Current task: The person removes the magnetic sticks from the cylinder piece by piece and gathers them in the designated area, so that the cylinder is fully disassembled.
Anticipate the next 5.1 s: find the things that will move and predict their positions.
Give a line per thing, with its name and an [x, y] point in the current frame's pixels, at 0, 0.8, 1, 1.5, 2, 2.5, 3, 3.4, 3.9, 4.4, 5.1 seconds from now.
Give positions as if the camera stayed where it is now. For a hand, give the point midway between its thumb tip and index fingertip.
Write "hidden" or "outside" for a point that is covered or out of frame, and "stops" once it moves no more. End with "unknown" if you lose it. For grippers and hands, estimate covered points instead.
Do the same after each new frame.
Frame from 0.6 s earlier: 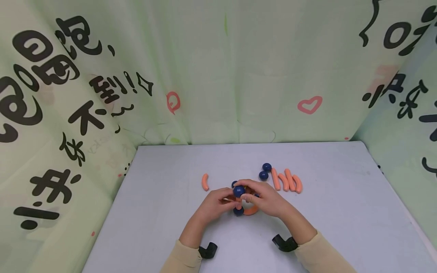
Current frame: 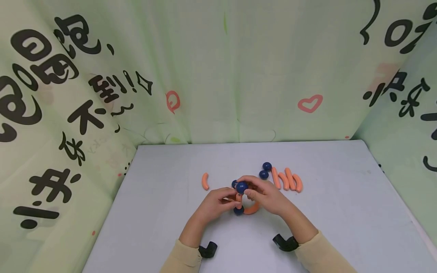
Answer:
blue magnetic ball: [241, 187] [270, 160] [276, 160] [278, 165] stops
left hand: [246, 199] [247, 199] [246, 200] [246, 200] [247, 200] [247, 202] [246, 205] stops
right hand: [247, 185] [273, 158] [278, 158] [281, 163] [282, 158] [251, 188] [241, 199] [241, 200] [242, 202] [243, 202] [249, 195]

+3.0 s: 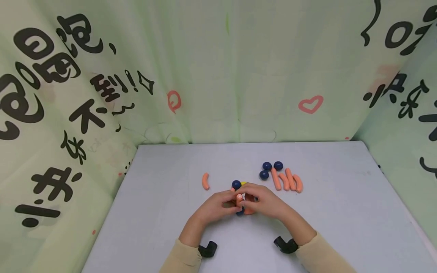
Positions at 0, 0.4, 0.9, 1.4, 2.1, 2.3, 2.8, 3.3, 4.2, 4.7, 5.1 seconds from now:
straight orange magnetic stick: [239, 201] [239, 201] [239, 201] [240, 200] [245, 196] [252, 191] [285, 179] [306, 178] [304, 180] stops
blue magnetic ball: [240, 212] [241, 211] [241, 211] [241, 211] [239, 209] [239, 209] [239, 209] [239, 209] [241, 203] stops
blue magnetic ball: [259, 196] [259, 196] [259, 196] [259, 196] [259, 196] [259, 196] [259, 196] [259, 196] [254, 185] stops
curved orange magnetic stick: [250, 212] [250, 212] [250, 212] [250, 212] [250, 212] [250, 212] [250, 212] [250, 212] [254, 199] stops
right hand: [242, 198] [242, 200] [243, 202] [243, 201] [250, 194] [255, 186] [286, 171] [306, 168] [306, 172] [307, 170] [291, 169]

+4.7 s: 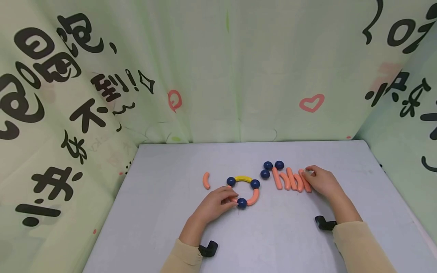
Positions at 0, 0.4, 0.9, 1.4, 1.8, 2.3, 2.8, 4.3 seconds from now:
blue magnetic ball: [242, 203] [241, 203] [242, 203] [242, 203] [243, 202] [243, 202] [244, 202] [258, 180]
right hand: [308, 170] [292, 168] [257, 192] [247, 201] [246, 201] [246, 202] [247, 202] [261, 177]

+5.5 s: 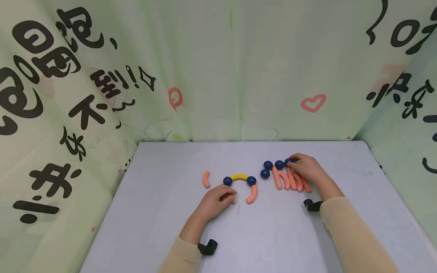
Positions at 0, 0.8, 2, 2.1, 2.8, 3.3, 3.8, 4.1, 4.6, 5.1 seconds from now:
blue magnetic ball: [227, 181] [228, 181] [229, 190] [230, 194] [233, 199] stops
blue magnetic ball: [251, 180] [251, 180] [246, 176] [244, 176] [237, 177] [234, 177] stops
curved yellow magnetic stick: [239, 177] [239, 177] [235, 180] [234, 181] [231, 183] stops
curved orange magnetic stick: [231, 198] [230, 198] [240, 203] [243, 204] [248, 203] stops
curved orange magnetic stick: [253, 195] [253, 195] [256, 187] [255, 185] [249, 180] [247, 177] stops
left hand: [241, 194] [235, 184] [238, 190] [240, 191] [243, 197] stops
right hand: [293, 160] [288, 157] [256, 175] [255, 174] [251, 174] [250, 191] [248, 200] stops

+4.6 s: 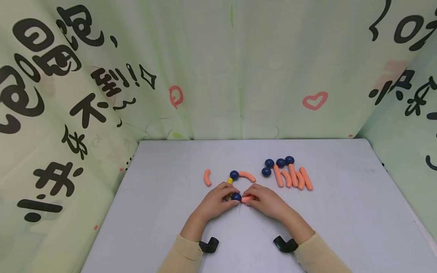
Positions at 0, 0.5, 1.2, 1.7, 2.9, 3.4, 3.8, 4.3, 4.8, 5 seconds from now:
blue magnetic ball: [236, 197] [236, 198] [236, 197] [236, 197] [242, 201] [242, 200] [244, 200] stops
curved yellow magnetic stick: [229, 181] [229, 181] [229, 181] [229, 181] [233, 193] [233, 195] [235, 196] stops
curved orange magnetic stick: [247, 199] [249, 198] [280, 182] [305, 175] [315, 178] stops
curved orange magnetic stick: [248, 176] [248, 176] [248, 176] [248, 176] [248, 176] [247, 175] [247, 175] [242, 174] stops
right hand: [249, 198] [251, 197] [281, 182] [306, 174] [315, 176] [310, 173] [287, 178] [260, 194] [249, 196] [248, 197]

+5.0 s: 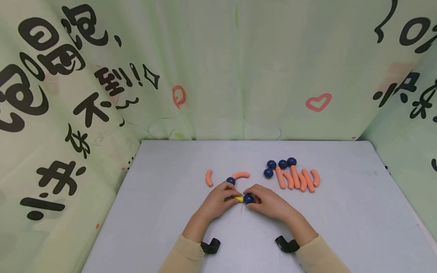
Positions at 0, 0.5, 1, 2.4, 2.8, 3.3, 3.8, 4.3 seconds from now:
blue magnetic ball: [249, 199] [249, 200] [249, 199] [252, 198] [252, 197] [260, 194] [278, 178] [302, 162]
left hand: [245, 196] [246, 197] [245, 197] [246, 198] [246, 197] [239, 185] stops
right hand: [250, 198] [250, 198] [250, 197] [253, 196] [254, 195] [261, 191] [281, 178] [303, 161]

